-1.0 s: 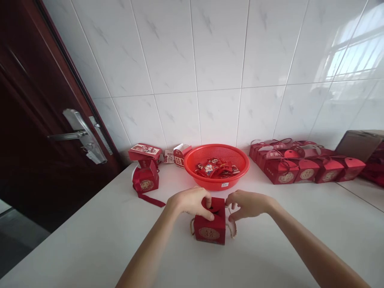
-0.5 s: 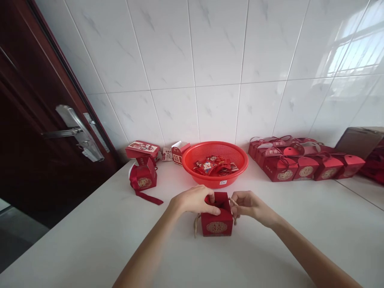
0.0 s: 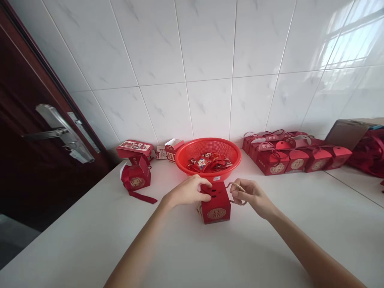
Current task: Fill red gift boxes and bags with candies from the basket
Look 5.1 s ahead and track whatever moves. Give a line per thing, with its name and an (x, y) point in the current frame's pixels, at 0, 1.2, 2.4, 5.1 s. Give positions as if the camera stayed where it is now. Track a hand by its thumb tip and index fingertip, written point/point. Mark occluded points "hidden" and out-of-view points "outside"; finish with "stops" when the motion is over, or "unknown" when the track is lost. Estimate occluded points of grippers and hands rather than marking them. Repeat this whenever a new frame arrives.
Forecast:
red gift box with gold cord handles: (215, 204) (209, 202) (221, 205) (336, 170)
left hand: (212, 198)/(213, 189) (216, 174)/(218, 162) (218, 196)/(212, 196) (203, 174)/(205, 171)
right hand: (231, 192)/(235, 195) (207, 183)/(213, 186) (219, 183)/(226, 180) (262, 166)/(258, 161)

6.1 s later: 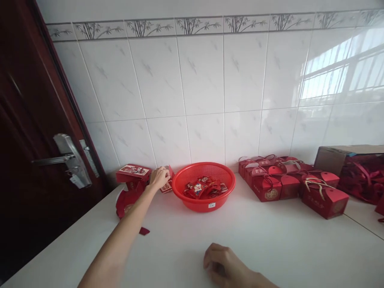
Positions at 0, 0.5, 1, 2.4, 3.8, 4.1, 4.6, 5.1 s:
red gift box with white interior: (168, 183) (163, 201) (212, 231) (206, 243) stops
red plastic candy basket: (203, 186) (203, 186) (203, 186) (203, 186) (209, 199) stops
right hand: (216, 279)/(204, 276) (210, 262)/(206, 243) (232, 225)/(224, 214) (225, 211)/(218, 209) (233, 209)/(229, 216) stops

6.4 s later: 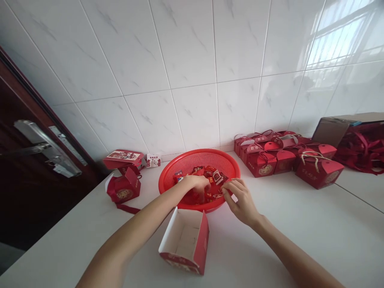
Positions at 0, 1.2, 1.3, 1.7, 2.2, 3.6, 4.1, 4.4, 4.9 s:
red candy with yellow lettering: hidden (233, 178) (234, 179) (237, 182) (237, 183) (235, 184) (238, 184) stops
left hand: (203, 205)/(205, 196) (230, 179)/(244, 168) (230, 180)/(246, 170) (229, 174)/(235, 164) (201, 182)/(202, 173) (204, 189)/(202, 175) (208, 192)/(208, 178) unknown
right hand: (225, 188)/(222, 194) (235, 172)/(226, 170) (236, 172)/(226, 170) (236, 171)/(231, 170) (236, 172)/(230, 169) (235, 175)/(229, 173) (237, 174)/(231, 173) stops

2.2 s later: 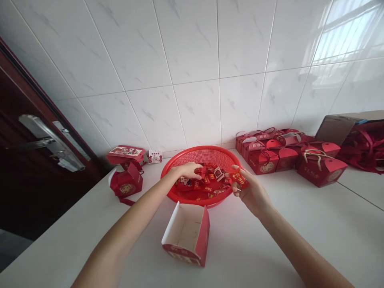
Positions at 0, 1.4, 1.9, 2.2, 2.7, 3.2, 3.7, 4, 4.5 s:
left hand: (202, 179)/(203, 170) (206, 186)/(203, 172) (209, 188)/(209, 175) unknown

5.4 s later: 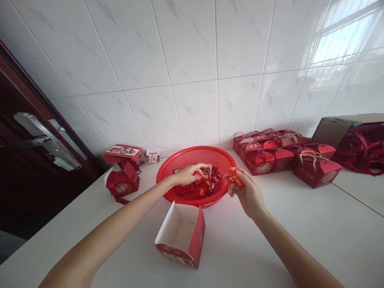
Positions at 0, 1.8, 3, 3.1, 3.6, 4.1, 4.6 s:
left hand: (199, 179)/(209, 168) (184, 172)/(189, 171) (194, 183)/(195, 182) (193, 181)/(196, 180) (186, 180)/(189, 179) (189, 180)/(191, 178) (207, 165)/(206, 160)

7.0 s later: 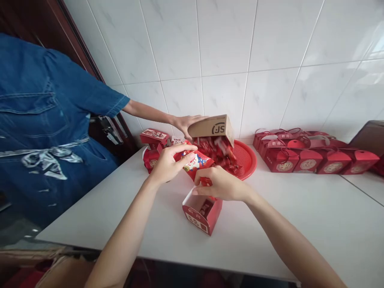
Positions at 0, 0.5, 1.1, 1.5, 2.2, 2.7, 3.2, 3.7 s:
red candy with yellow lettering: (205, 182) (208, 181) (204, 205) (204, 205) hidden hidden hidden hidden
red snack packet with cartoon print: (191, 161) (189, 163) (195, 162) (209, 159) (207, 192) (202, 203) (203, 208) (203, 208)
left hand: (197, 154)/(198, 150) (192, 154)/(193, 150) (196, 153)/(194, 146) (190, 163)/(191, 151) (189, 206)/(198, 183) (188, 208)/(197, 183) (189, 207)/(199, 181) (195, 207)/(205, 190)
right hand: (193, 192)/(198, 191) (204, 177)/(202, 176) (201, 162)/(206, 151) (215, 160)/(216, 153) (208, 187)/(203, 178) (205, 195)/(203, 190) (211, 197)/(206, 189) (218, 196)/(206, 189)

